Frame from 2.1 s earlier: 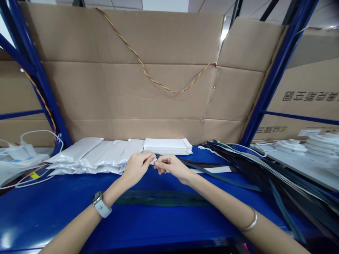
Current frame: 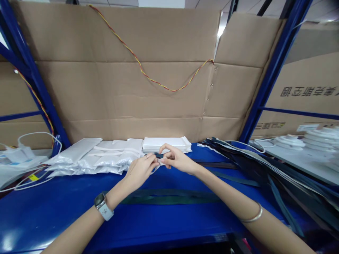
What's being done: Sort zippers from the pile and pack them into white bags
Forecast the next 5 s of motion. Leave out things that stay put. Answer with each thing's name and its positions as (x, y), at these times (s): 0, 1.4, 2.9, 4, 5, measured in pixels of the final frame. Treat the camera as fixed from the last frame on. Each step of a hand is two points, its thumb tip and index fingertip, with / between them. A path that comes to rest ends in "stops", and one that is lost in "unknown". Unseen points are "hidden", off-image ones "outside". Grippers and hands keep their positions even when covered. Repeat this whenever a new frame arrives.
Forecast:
white zipper: (156, 168) (164, 194) stops
teal zipper: (211, 171) (211, 171) (195, 173) (203, 172) (121, 143)
left hand: (158, 163)/(157, 167) (133, 158)/(130, 163) (156, 159)/(149, 169) (154, 156)/(148, 166) unknown
right hand: (161, 162)/(160, 155) (175, 159)/(174, 160) (155, 168)/(157, 172) (158, 162)/(161, 166) (175, 153)/(176, 157)

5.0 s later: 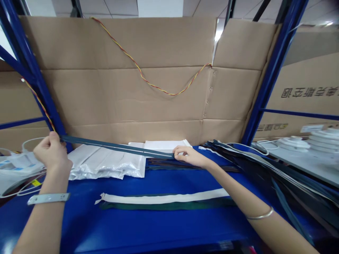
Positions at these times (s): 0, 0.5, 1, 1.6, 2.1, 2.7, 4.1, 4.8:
teal zipper: (122, 147) (134, 176) (115, 184) (145, 163) (166, 184) (164, 193) stops
teal zipper: hidden hidden hidden hidden hidden (183, 167) (188, 161) (187, 167)
right hand: (176, 157)/(177, 161) (170, 166)/(167, 165) (165, 168)/(162, 161) (179, 159)/(175, 152) (222, 175)/(217, 169) (170, 166)/(170, 165) (175, 152)/(179, 157) (171, 160)/(173, 165)

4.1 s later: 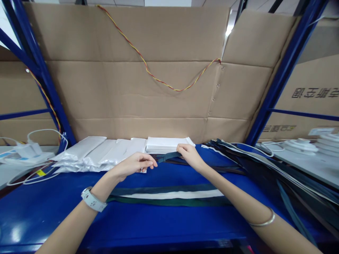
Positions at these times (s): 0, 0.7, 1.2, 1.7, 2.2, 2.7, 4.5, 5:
teal zipper: (192, 159) (190, 164) (194, 169) (194, 175) (175, 165) (141, 153) (191, 156) (194, 158)
left hand: (156, 163)/(157, 167) (157, 172)/(160, 175) (157, 168)/(155, 175) (158, 168)/(157, 176) (132, 158)/(125, 165) unknown
right hand: (179, 149)/(182, 154) (174, 157)/(176, 162) (166, 162)/(167, 164) (161, 171)/(160, 175) (177, 168)/(176, 171) (187, 160)/(188, 162) (218, 154)/(212, 149) (229, 151)/(219, 142)

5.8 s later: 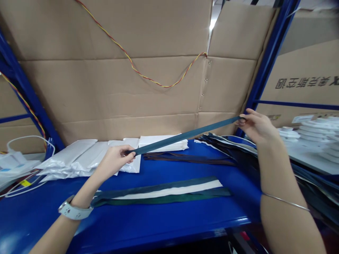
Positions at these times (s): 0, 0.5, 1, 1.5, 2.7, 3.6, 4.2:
teal zipper: (185, 135) (163, 171) (157, 184) stops
dark brown zipper: (190, 160) (190, 160) (190, 160) (189, 157) (189, 172) (150, 154) (142, 163)
left hand: (135, 154)/(135, 157) (112, 178)/(111, 182) (130, 157)/(131, 161) (137, 154)/(139, 150) (149, 164)/(149, 152) (102, 141)/(99, 133) (144, 156)/(145, 146)
right hand: (241, 120)/(248, 111) (226, 146)/(215, 137) (168, 158)/(166, 158) (168, 151)/(167, 154) (146, 175)/(147, 180) (171, 159)/(173, 161) (163, 161)/(163, 166)

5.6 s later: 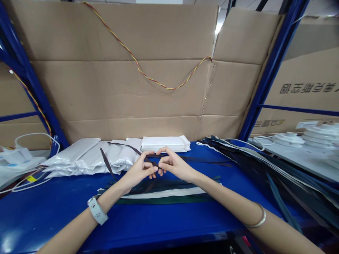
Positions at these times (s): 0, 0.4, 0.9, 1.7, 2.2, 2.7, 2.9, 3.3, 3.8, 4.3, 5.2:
dark brown zipper: (144, 162) (148, 162) (158, 163) (161, 189) stops
dark brown zipper: (190, 160) (190, 160) (190, 160) (190, 160) (187, 158) (180, 148) (180, 151) (179, 164) (184, 163) (183, 163) (134, 156)
left hand: (158, 166)/(156, 154) (147, 161)/(149, 150) (104, 164)/(108, 157) (141, 160)/(144, 154) (141, 160)/(144, 153) (149, 163)/(153, 154) (147, 157)/(150, 151) (146, 157)/(148, 148) (153, 164)/(158, 154) (151, 163)/(155, 152) (105, 139)/(96, 127)
right hand: (160, 165)/(158, 155) (168, 156)/(168, 147) (213, 147)/(205, 140) (173, 154)/(173, 153) (172, 152)/(172, 156) (176, 147)/(178, 152) (176, 150)/(180, 154) (166, 160)/(166, 161) (155, 171)/(155, 177) (154, 169)/(154, 174) (173, 162)/(174, 166)

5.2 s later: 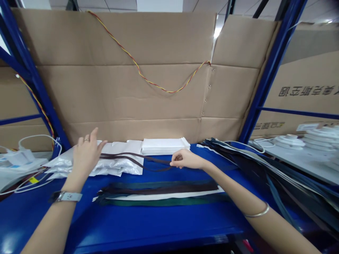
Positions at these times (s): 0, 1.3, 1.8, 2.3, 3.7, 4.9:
dark brown zipper: (135, 158) (156, 154) (158, 187) stops
navy blue zipper: (188, 167) (188, 167) (188, 167) (188, 165) (188, 177) (128, 150)
left hand: (107, 141)/(98, 129) (122, 156)/(128, 147) (110, 177)/(113, 172) (143, 165)/(141, 171) (153, 167)/(148, 174) (82, 138)/(80, 149)
right hand: (173, 164)/(174, 168) (190, 152)/(190, 146) (197, 164)/(194, 158) (168, 162)/(168, 163) (152, 175)/(155, 178) (177, 158)/(179, 160)

